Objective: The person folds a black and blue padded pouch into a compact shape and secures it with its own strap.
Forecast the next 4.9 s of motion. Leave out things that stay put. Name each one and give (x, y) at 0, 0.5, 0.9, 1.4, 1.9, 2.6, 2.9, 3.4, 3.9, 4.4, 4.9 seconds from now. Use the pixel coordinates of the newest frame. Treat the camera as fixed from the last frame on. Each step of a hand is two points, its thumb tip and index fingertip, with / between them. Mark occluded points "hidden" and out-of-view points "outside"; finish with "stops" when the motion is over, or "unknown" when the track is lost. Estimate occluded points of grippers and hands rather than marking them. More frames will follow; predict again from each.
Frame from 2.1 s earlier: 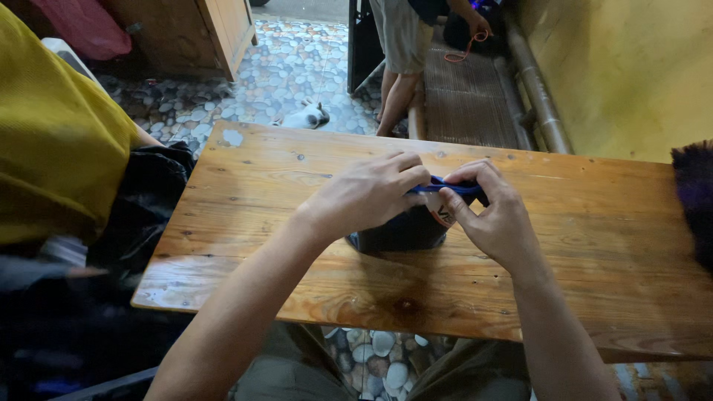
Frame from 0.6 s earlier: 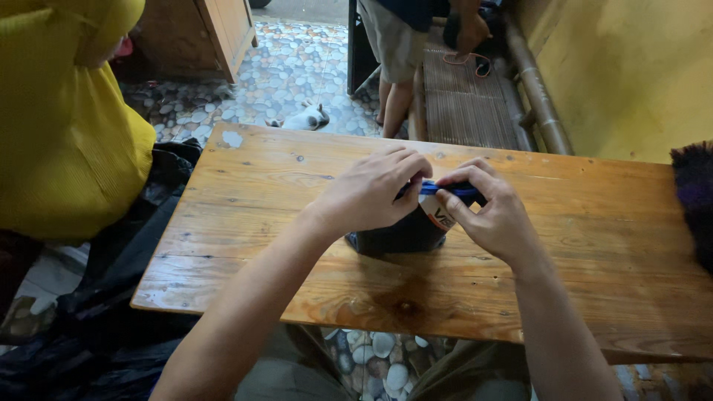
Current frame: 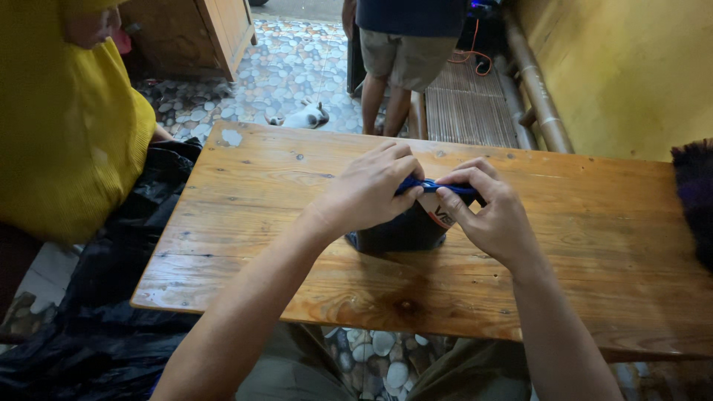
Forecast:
left hand: (416, 196)/(411, 182) (416, 194)/(407, 182) (416, 191)/(412, 178) (413, 195)/(408, 177) (411, 190)/(408, 177) (415, 177)/(415, 174) (416, 178)/(416, 176) (411, 177)/(417, 173) (409, 187)/(409, 177) (409, 186)/(403, 175) (411, 178)/(404, 177)
right hand: (438, 188)/(440, 180) (434, 193)/(430, 181) (428, 197)/(427, 184) (429, 194)/(429, 184) (427, 195)/(424, 177) (430, 198)/(427, 182) (426, 198)/(431, 187) (424, 194)/(424, 173) (420, 194)/(417, 179) (419, 192)/(414, 174) (416, 188)/(416, 175)

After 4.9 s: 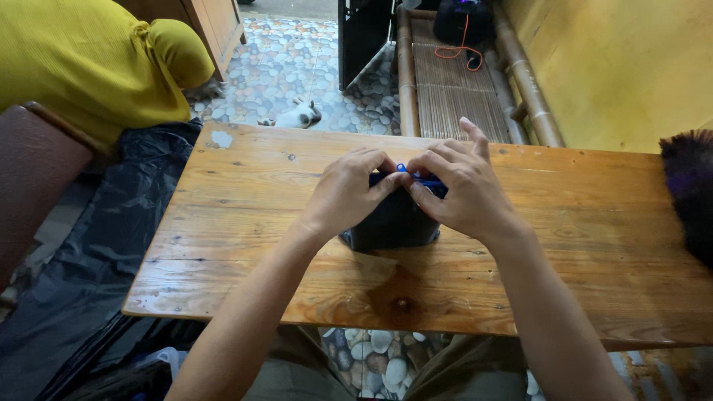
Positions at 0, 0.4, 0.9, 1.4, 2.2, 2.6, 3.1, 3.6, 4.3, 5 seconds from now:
left hand: (403, 177)/(396, 176) (403, 184)/(396, 178) (404, 192)/(399, 179) (405, 190)/(402, 178) (409, 190)/(405, 177) (414, 191)/(414, 176) (417, 193)/(414, 175) (417, 191)/(415, 174) (420, 176)/(413, 169) (407, 180)/(404, 168)
right hand: (408, 187)/(408, 174) (403, 178)/(413, 172) (407, 169)/(416, 171) (414, 173)/(425, 174) (424, 173)/(438, 179) (424, 164)/(436, 182) (417, 167)/(418, 180) (432, 202)/(428, 162) (431, 192)/(430, 169) (432, 193)/(430, 178)

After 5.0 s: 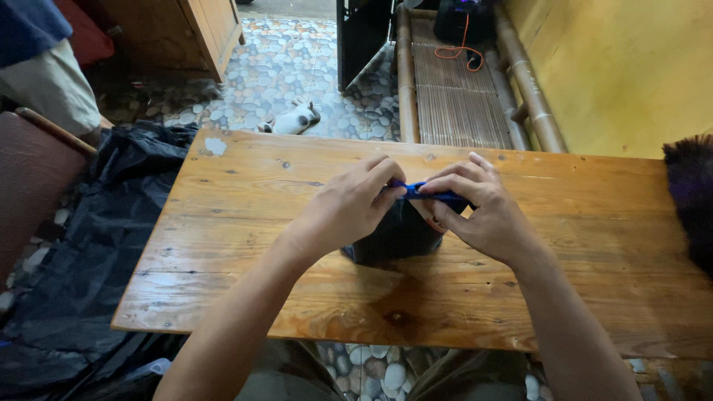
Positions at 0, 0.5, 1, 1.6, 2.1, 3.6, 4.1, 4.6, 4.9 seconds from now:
left hand: (400, 194)/(398, 183) (408, 193)/(403, 190) (387, 188)/(394, 192) (380, 181)/(389, 192) (396, 183)/(394, 184) (406, 198)/(404, 185) (406, 198)/(403, 184) (393, 200)/(390, 187) (403, 214)/(396, 187)
right hand: (427, 207)/(425, 192) (427, 207)/(427, 195) (426, 204)/(425, 192) (426, 205)/(424, 194) (425, 202)/(418, 187) (414, 190)/(421, 184) (411, 191)/(412, 180) stops

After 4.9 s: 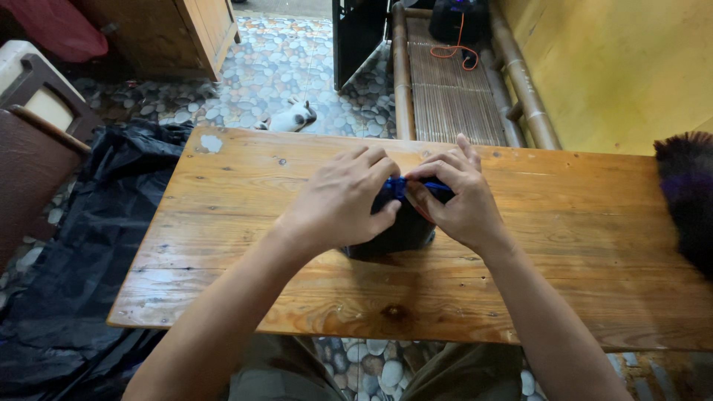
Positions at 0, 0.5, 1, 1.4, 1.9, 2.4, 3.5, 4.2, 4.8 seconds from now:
left hand: (398, 208)/(391, 182) (390, 182)/(396, 179) (381, 189)/(381, 184) (379, 186)/(392, 183) (378, 175)/(398, 179) (400, 178)/(403, 143) (401, 191)/(395, 177) (439, 202)/(416, 175) (424, 202)/(425, 178)
right hand: (404, 187)/(407, 178) (404, 186)/(409, 178) (403, 186)/(405, 178) (403, 186)/(406, 179) (403, 186)/(408, 174) (402, 185)/(411, 176) (429, 187)/(427, 173) (437, 194)/(439, 177) (449, 197)/(447, 192)

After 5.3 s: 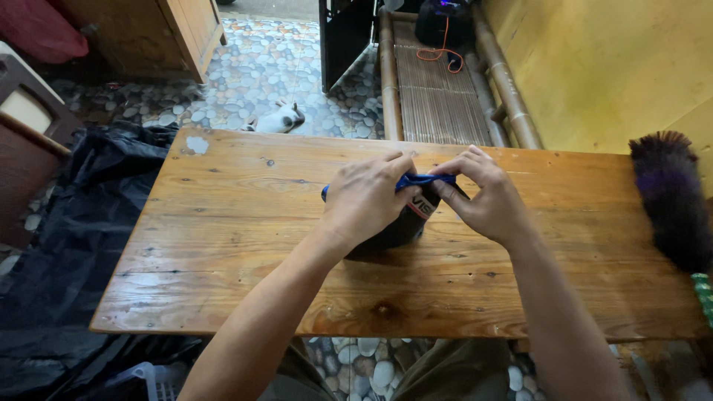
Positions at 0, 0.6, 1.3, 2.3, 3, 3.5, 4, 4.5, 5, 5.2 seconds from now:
black pouch with blue zipper: (397, 216) (396, 216) (393, 217) (394, 219) (390, 222) (390, 220) (385, 219) (380, 215) stops
left hand: (412, 193)/(409, 178) (414, 192)/(405, 179) (406, 194)/(404, 177) (405, 196)/(401, 177) (390, 196)/(396, 180) (398, 186)/(392, 182) (403, 192)/(394, 177) (398, 187)/(386, 174) (391, 196)/(388, 176) (391, 198)/(388, 178)
right hand: (432, 187)/(430, 175) (432, 182)/(431, 175) (423, 187)/(412, 179) (403, 199)/(411, 183) (400, 182)/(412, 176) (402, 177)/(416, 178) (407, 175)/(424, 181) (405, 174)/(414, 174) (405, 199)/(411, 183) (406, 201)/(405, 183)

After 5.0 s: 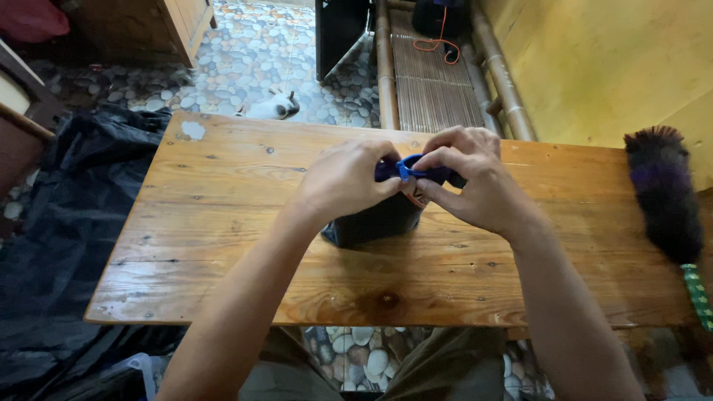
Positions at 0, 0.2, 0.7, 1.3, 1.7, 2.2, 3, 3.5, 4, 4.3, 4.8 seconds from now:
left hand: (400, 184)/(396, 163) (400, 186)/(396, 166) (399, 208)/(403, 183) (401, 188)/(401, 182) (398, 189)/(393, 179) (398, 187)/(391, 181) (393, 183)/(384, 183) (397, 187)/(385, 191) (385, 188)/(374, 195) (382, 183)/(374, 190) (382, 182)/(371, 192)
right hand: (414, 187)/(421, 171) (415, 189)/(414, 172) (420, 232)/(414, 194) (420, 229)/(415, 197) (421, 228)/(416, 198) (420, 227)/(416, 197) (411, 217)/(409, 202) (403, 203)/(410, 198) (398, 200)/(404, 203) (399, 197)/(405, 200) (398, 207)/(400, 191)

